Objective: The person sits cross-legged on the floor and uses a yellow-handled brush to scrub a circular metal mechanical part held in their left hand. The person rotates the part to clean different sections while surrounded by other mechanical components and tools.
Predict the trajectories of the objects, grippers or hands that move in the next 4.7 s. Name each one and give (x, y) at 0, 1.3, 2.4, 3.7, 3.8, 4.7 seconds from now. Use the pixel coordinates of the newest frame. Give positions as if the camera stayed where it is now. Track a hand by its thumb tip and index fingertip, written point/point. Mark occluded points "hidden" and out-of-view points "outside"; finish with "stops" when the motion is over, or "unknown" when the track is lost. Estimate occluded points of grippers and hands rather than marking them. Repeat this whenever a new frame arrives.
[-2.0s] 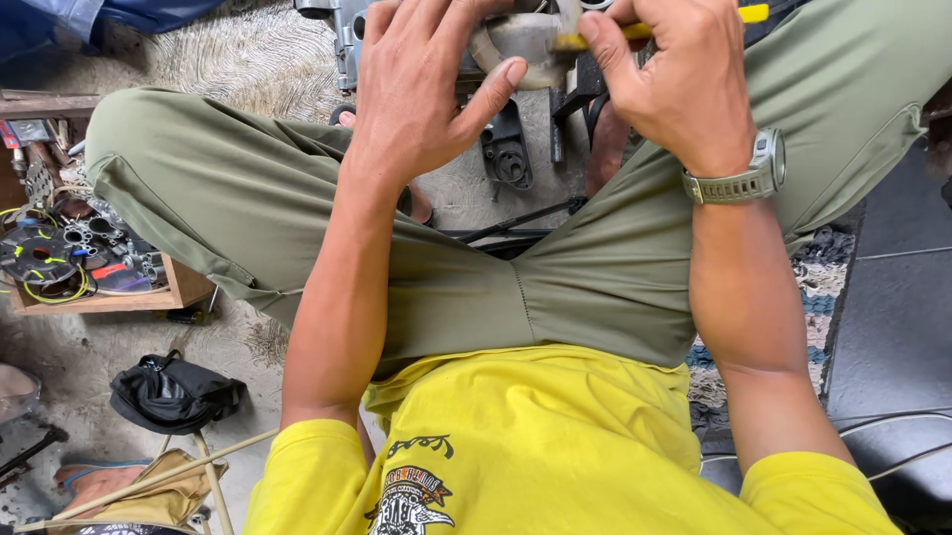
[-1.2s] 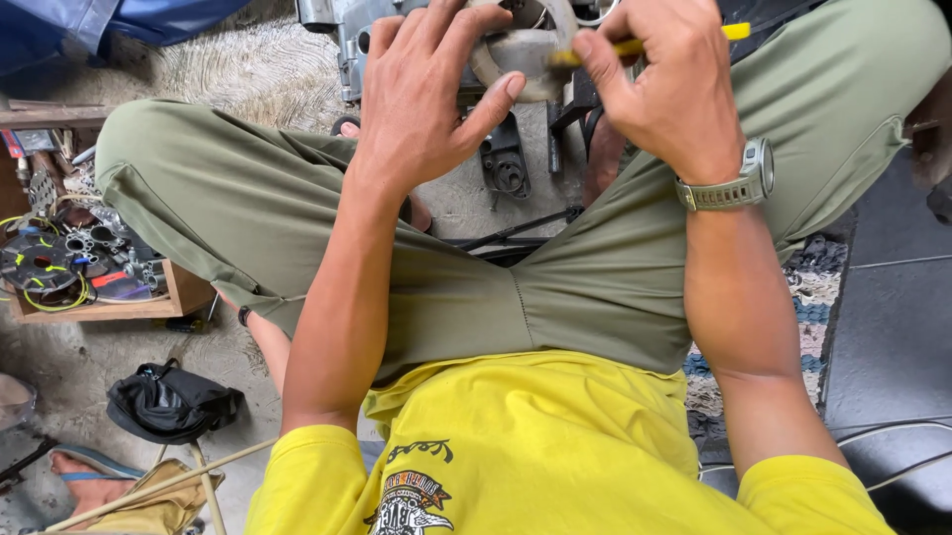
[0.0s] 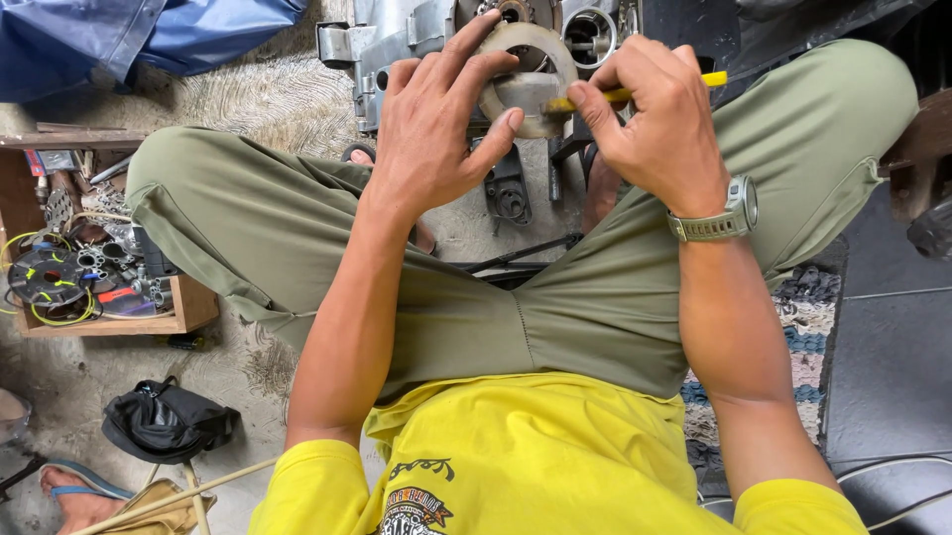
left hand: (516, 114)/(513, 66) (539, 129)/(512, 63) stops

